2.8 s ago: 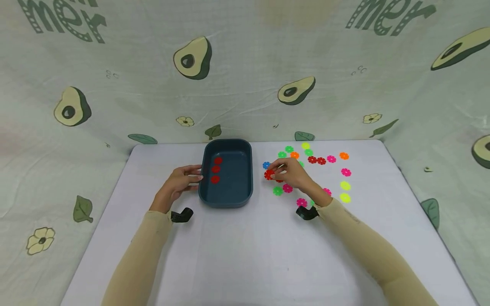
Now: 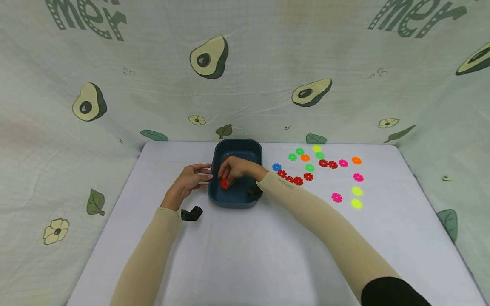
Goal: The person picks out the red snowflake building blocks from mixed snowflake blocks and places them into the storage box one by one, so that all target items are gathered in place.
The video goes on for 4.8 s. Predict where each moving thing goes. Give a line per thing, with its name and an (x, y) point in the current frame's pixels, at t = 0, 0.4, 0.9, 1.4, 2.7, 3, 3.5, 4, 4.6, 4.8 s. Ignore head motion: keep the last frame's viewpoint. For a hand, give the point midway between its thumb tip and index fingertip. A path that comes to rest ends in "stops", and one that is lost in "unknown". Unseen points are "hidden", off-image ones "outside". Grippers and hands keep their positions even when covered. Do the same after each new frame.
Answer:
right hand: (224, 183) (223, 186) (221, 182) (230, 175) (309, 173) (323, 170) (335, 168) (338, 166) stops

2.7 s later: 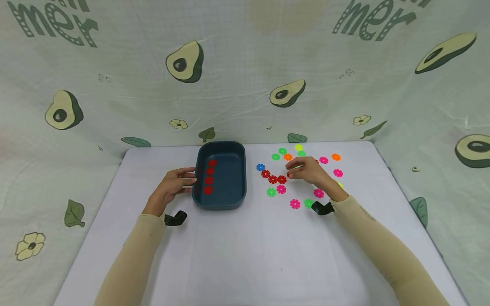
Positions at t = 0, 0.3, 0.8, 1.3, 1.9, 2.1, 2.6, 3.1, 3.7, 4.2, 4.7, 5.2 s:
red snowflake block: (313, 162) (313, 162) (313, 162) (313, 162) (313, 162) (314, 161) (315, 163) (316, 166) (303, 171) (284, 172) (263, 175) (240, 179)
right hand: (291, 172) (304, 168) (315, 165) (318, 163) (319, 161) (317, 161) (318, 163) (320, 165) (306, 169) (287, 170) (265, 173) (240, 176)

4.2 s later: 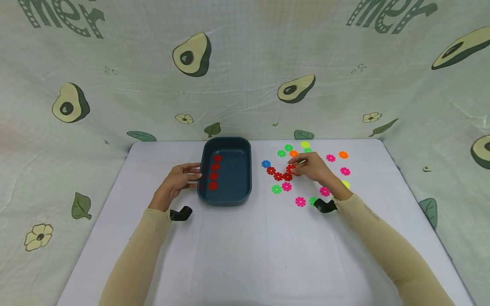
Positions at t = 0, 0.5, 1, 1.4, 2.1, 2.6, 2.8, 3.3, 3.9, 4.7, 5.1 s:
red snowflake block: (291, 169) (270, 173) (246, 176) (232, 178) (218, 183) (213, 189) (212, 191) stops
right hand: (294, 168) (271, 170) (245, 173) (231, 175) (216, 182) (211, 188) (212, 190) (210, 191) (211, 189) (246, 171) (274, 166)

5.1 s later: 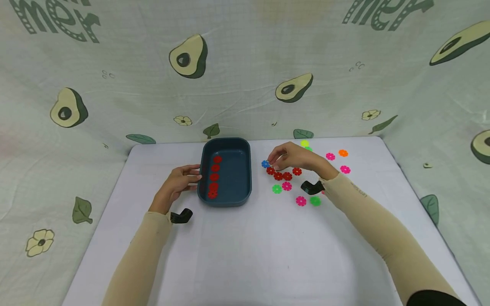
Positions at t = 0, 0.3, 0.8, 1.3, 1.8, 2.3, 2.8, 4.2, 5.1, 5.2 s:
red snowflake block: (311, 158) (311, 158) (311, 158) (311, 158) (311, 158) (311, 158) (311, 156) (287, 166) (250, 163) (246, 162)
right hand: (273, 166) (289, 166) (302, 167) (306, 167) (319, 160) (317, 157) (314, 156) (289, 162) (251, 160) (247, 158)

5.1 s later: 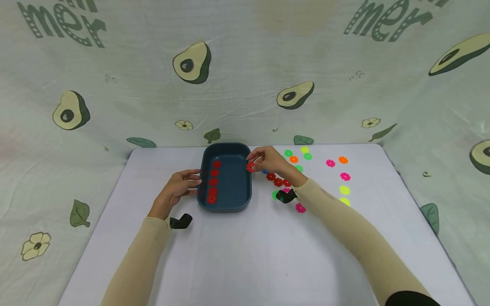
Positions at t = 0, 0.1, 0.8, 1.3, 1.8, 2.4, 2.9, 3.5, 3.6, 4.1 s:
red snowflake block: (251, 167) (247, 166) (229, 163) (224, 164) stops
right hand: (252, 164) (247, 163) (229, 160) (225, 162) (226, 162) (227, 162) (227, 159) (249, 158) (260, 160) (290, 168)

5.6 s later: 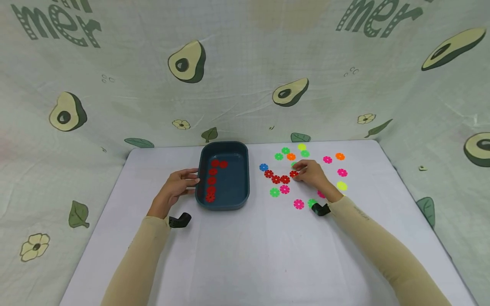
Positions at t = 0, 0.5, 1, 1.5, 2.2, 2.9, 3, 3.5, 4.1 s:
red snowflake block: (295, 174) (295, 175) (295, 174) (288, 169) (265, 165) (244, 166) (240, 167) (228, 168) (223, 169)
right hand: (296, 174) (297, 175) (298, 173) (290, 168) (267, 162) (244, 164) (241, 164) (228, 166) (223, 168)

